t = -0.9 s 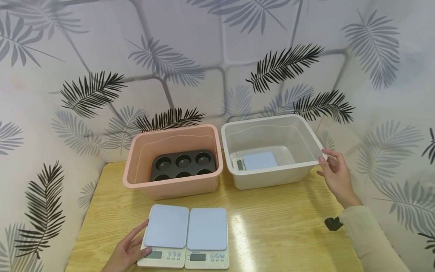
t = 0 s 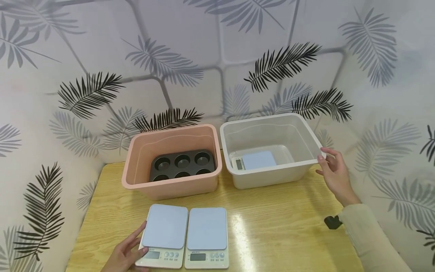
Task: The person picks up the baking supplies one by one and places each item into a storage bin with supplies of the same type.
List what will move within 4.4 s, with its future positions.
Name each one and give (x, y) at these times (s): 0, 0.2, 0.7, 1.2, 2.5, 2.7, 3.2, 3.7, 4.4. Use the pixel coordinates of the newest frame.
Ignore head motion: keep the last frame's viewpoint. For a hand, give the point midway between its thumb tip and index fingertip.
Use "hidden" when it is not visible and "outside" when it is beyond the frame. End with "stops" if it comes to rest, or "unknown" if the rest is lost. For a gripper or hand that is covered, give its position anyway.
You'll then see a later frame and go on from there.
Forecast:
white digital kitchen scale: (163, 235) (160, 234) (158, 229) (166, 217) (214, 171) (222, 165) (236, 150) (249, 134) (257, 140)
left hand: (155, 227) (151, 226) (146, 219) (154, 209) (199, 163) (207, 157) (220, 142) (231, 126) (245, 126)

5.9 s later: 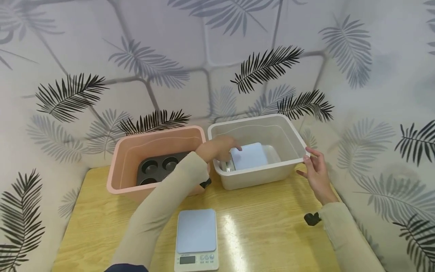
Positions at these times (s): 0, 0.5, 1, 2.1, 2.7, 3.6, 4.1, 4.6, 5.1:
left hand: (236, 149) (231, 147) (227, 156) (213, 178) (206, 191) (194, 212) (190, 221) (184, 228) (181, 234)

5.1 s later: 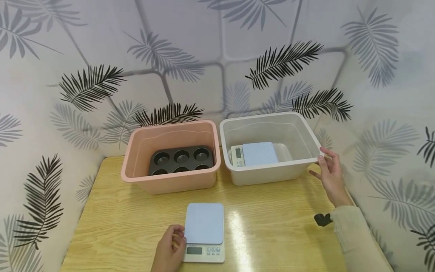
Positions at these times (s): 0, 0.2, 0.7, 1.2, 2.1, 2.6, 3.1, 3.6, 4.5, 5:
white digital kitchen scale: (204, 232) (204, 232) (204, 231) (202, 232) (203, 230) (202, 223) (203, 209) (204, 190) (218, 166) (227, 157)
left hand: (190, 226) (193, 227) (192, 227) (187, 224) (187, 229) (184, 222) (184, 207) (183, 189) (193, 156) (203, 143)

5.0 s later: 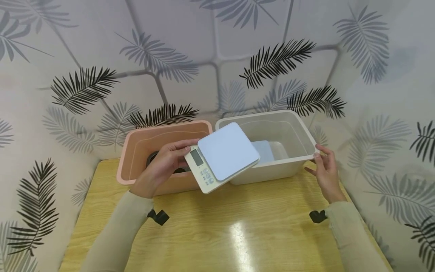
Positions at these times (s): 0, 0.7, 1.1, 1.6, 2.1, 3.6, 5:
white digital kitchen scale: (222, 156) (240, 141) (252, 138) (250, 138) (253, 143) (249, 154) (249, 154)
left hand: (198, 143) (217, 127) (231, 121) (232, 123) (237, 125) (237, 131) (220, 145)

